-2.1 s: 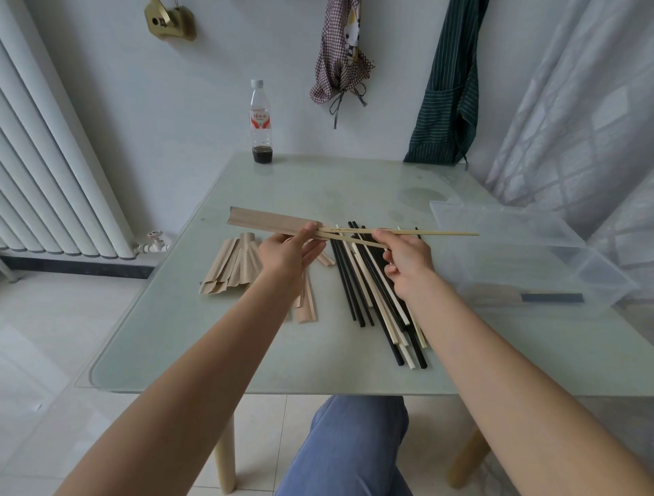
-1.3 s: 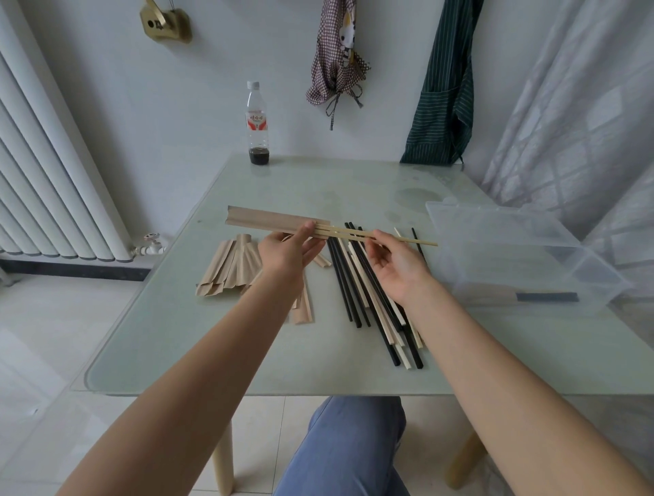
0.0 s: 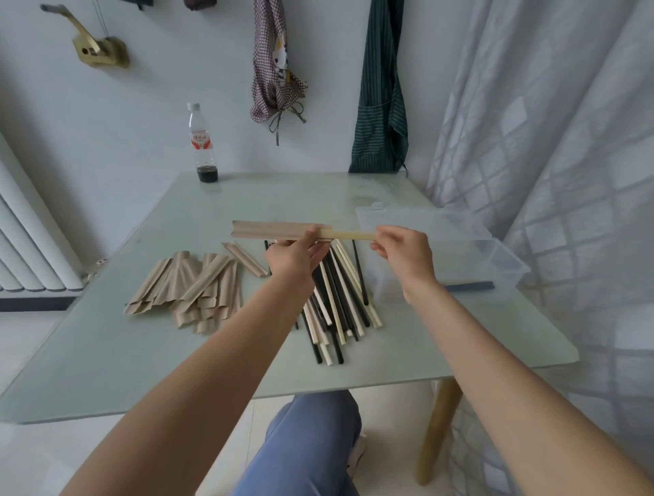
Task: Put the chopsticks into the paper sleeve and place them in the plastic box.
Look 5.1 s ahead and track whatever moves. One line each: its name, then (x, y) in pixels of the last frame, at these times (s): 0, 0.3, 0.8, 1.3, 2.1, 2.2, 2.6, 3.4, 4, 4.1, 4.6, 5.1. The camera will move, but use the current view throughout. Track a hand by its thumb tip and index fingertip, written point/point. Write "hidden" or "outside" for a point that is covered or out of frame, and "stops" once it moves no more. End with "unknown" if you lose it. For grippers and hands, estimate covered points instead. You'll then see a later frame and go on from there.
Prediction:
brown paper sleeve: (283, 231) (349, 226) (429, 251) (418, 286) stops
light wooden chopstick: (347, 237) (395, 236) (466, 257) (467, 288) stops
light wooden chopstick: (348, 234) (396, 232) (466, 254) (467, 287) stops
brown paper sleeve: (203, 282) (203, 282) (203, 282) (203, 282) (201, 292) (200, 293) (199, 298) (214, 262) (199, 246) (200, 244) stops
black chopstick: (273, 284) (273, 284) (273, 284) (273, 284) (273, 284) (273, 284) (271, 285) (282, 243) (302, 230) (302, 229) (300, 236) (293, 237)
left hand: (319, 229)/(316, 232) (385, 229)/(386, 232) (420, 252)/(422, 241) (412, 257)/(410, 254) (225, 260)/(234, 252) (211, 264)/(213, 261) (202, 264)/(198, 276) (230, 255)/(233, 250) (207, 239)/(216, 228) (208, 237)/(215, 225) (230, 235)/(240, 229) (233, 237)/(234, 241)
right hand: (378, 233)/(371, 228) (419, 238)/(411, 231) (480, 262)/(468, 265) (458, 272)/(452, 264) (287, 263)/(283, 264) (268, 275)/(274, 280) (280, 277)/(274, 278) (268, 249)/(264, 257) (282, 237)/(278, 238) (279, 234)/(276, 236) (265, 235)/(261, 236) (272, 233)/(270, 235)

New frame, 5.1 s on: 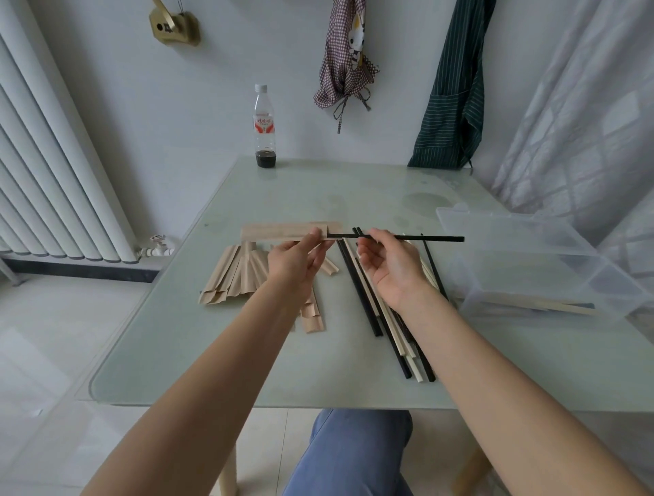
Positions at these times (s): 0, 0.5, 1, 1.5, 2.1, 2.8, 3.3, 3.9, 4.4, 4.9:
brown paper sleeve: (291, 231) (285, 231) (281, 235) (265, 242) (252, 239) (254, 236) (278, 234) (275, 224) (320, 223) (409, 218)
black chopstick: (390, 237) (370, 239) (354, 239) (334, 248) (316, 271) (327, 267) (340, 267) (347, 261) (385, 263) (460, 251)
black chopstick: (360, 287) (360, 287) (360, 287) (360, 289) (356, 266) (362, 265) (344, 261) (349, 258) (388, 261) (464, 248)
left hand: (321, 231)/(322, 235) (318, 233)/(317, 237) (313, 235)/(314, 239) (296, 243)/(297, 248) (277, 248)/(279, 252) (284, 245)/(290, 250) (303, 244)/(306, 248) (303, 236)/(307, 240) (343, 236)/(345, 239) (434, 231)/(442, 239)
right hand: (365, 231)/(365, 233) (363, 234)/(364, 236) (351, 237)/(349, 240) (357, 283)/(362, 272) (367, 267)/(360, 276) (358, 262)/(355, 270) (348, 259)/(354, 276) (364, 258)/(362, 265) (394, 257)/(387, 261) (457, 256)/(460, 263)

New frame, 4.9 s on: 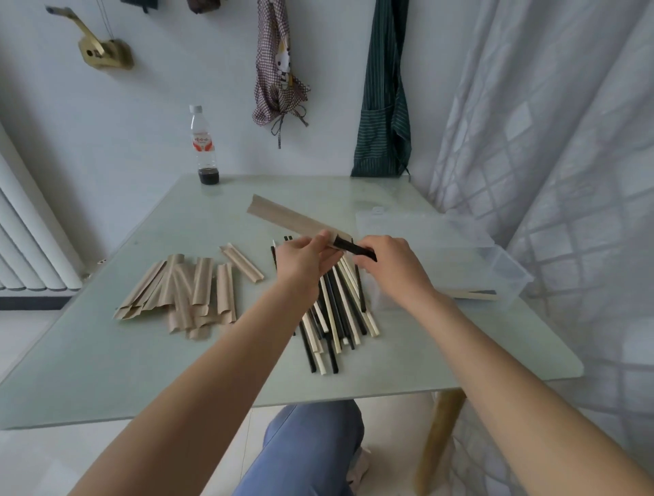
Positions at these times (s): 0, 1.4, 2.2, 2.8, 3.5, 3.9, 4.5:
brown paper sleeve: (298, 222) (415, 291) stops
black chopstick: (354, 250) (467, 294) stops
black chopstick: (355, 246) (467, 291) stops
brown paper sleeve: (201, 283) (201, 283) (201, 283) (196, 288) (196, 261) (179, 248) (180, 247)
black chopstick: (283, 294) (283, 294) (283, 294) (283, 282) (282, 231) (292, 232) (301, 232)
left hand: (328, 233)/(336, 240) (415, 273)/(415, 262) (230, 282)/(213, 276) (221, 263)/(214, 277) (219, 257)/(221, 251) (194, 244)/(200, 235) (204, 244)/(216, 232)
right hand: (353, 255)/(357, 261) (449, 272)/(435, 266) (281, 284)/(290, 263) (297, 275)/(290, 278) (276, 238)/(279, 231) (288, 235)/(291, 230) (294, 232)/(301, 229)

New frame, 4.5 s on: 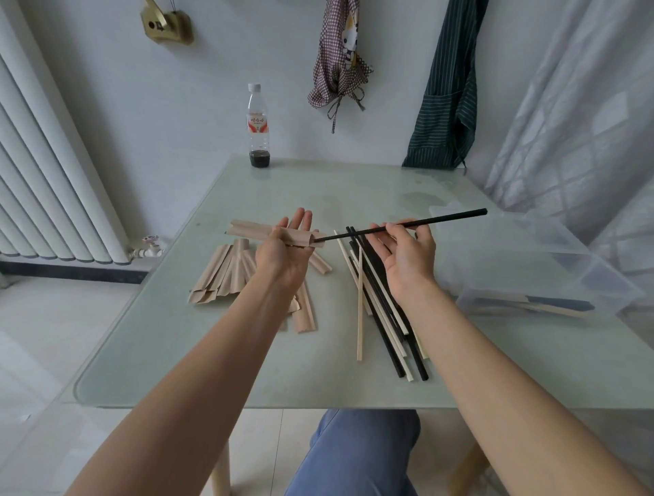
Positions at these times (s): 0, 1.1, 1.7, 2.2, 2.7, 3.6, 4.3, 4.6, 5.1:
brown paper sleeve: (274, 234) (301, 219) (299, 219) (297, 222) (287, 233) (272, 238) (290, 229) (288, 229) (284, 232)
black chopstick: (399, 226) (400, 235) (389, 235) (374, 236) (359, 243) (335, 275) (345, 245) (345, 245) (356, 239)
black chopstick: hidden hidden hidden hidden (388, 301) (382, 239) (431, 215) (420, 227) (395, 231)
left hand: (284, 231)/(293, 219) (325, 221)/(327, 225) (323, 221)/(325, 226) (320, 224)/(324, 230) (311, 233)/(316, 238) (288, 244)/(294, 248) (325, 236)/(325, 240) (326, 234)/(325, 238) (319, 231)/(319, 236)
right hand: (383, 225)/(393, 223) (374, 231)/(372, 228) (383, 229)/(379, 232) (380, 229)/(378, 234) (381, 294)/(389, 296) (378, 257)/(379, 263) (348, 230)/(353, 232) (348, 229)/(348, 234) (375, 227)/(380, 234)

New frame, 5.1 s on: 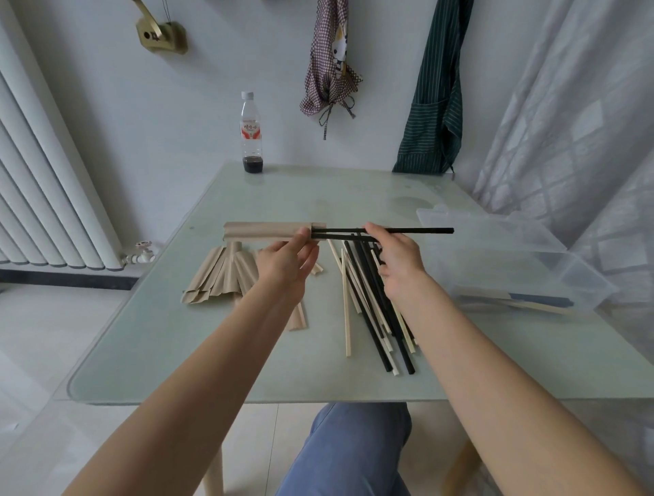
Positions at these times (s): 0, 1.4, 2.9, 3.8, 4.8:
brown paper sleeve: (274, 231) (305, 217) (476, 284) (486, 291) (486, 291)
black chopstick: (343, 237) (386, 229) (525, 282) (534, 294) (534, 294)
black chopstick: (380, 230) (387, 225) (525, 279) (534, 291) (534, 291)
light wooden chopstick: (345, 302) (345, 302) (345, 302) (345, 302) (337, 268)
left hand: (308, 231)/(308, 236) (346, 222)/(344, 223) (470, 274)/(474, 266) (349, 248)/(353, 248) (336, 254)/(341, 266)
right hand: (363, 227)/(367, 233) (426, 227)/(416, 224) (541, 290)/(526, 283) (403, 244)/(388, 236) (332, 258)/(327, 257)

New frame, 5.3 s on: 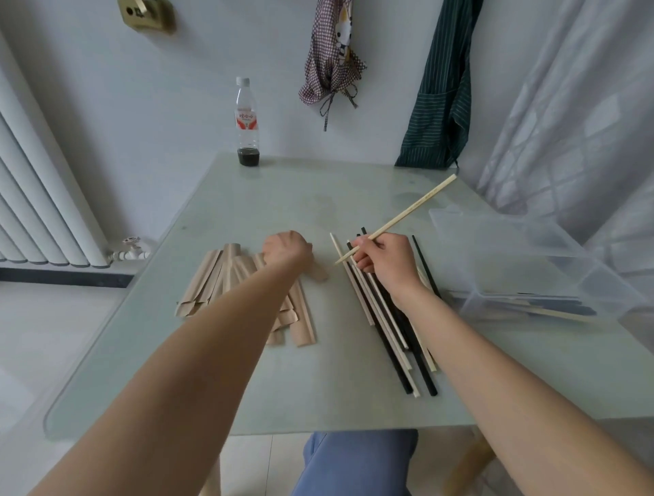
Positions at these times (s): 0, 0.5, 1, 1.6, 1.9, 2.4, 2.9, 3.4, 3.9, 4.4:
brown paper sleeve: (310, 264) (319, 248) (314, 265) (315, 285) (316, 290) (316, 294) (328, 291) (334, 290) (339, 289) (346, 281)
light wooden chopstick: (396, 219) (409, 195) (446, 205) (434, 224) (431, 222) (418, 231) (424, 230) (422, 238) (414, 243) (402, 245)
left hand: (308, 246)/(298, 250) (325, 227)/(330, 239) (339, 246)/(333, 259) (349, 255)/(353, 275) (355, 262)/(356, 280) (349, 268)/(349, 287) (366, 265)/(366, 278) (373, 261)/(377, 271) (377, 258)/(377, 269) (368, 260)/(369, 269)
right hand: (362, 239)/(352, 246) (379, 204)/(368, 217) (423, 203)/(403, 220) (414, 223)/(393, 236) (400, 226)/(384, 239) (383, 235)/(388, 249) (400, 233)/(396, 238) (401, 235)/(405, 243) (387, 243)/(389, 255) (424, 240)/(404, 250)

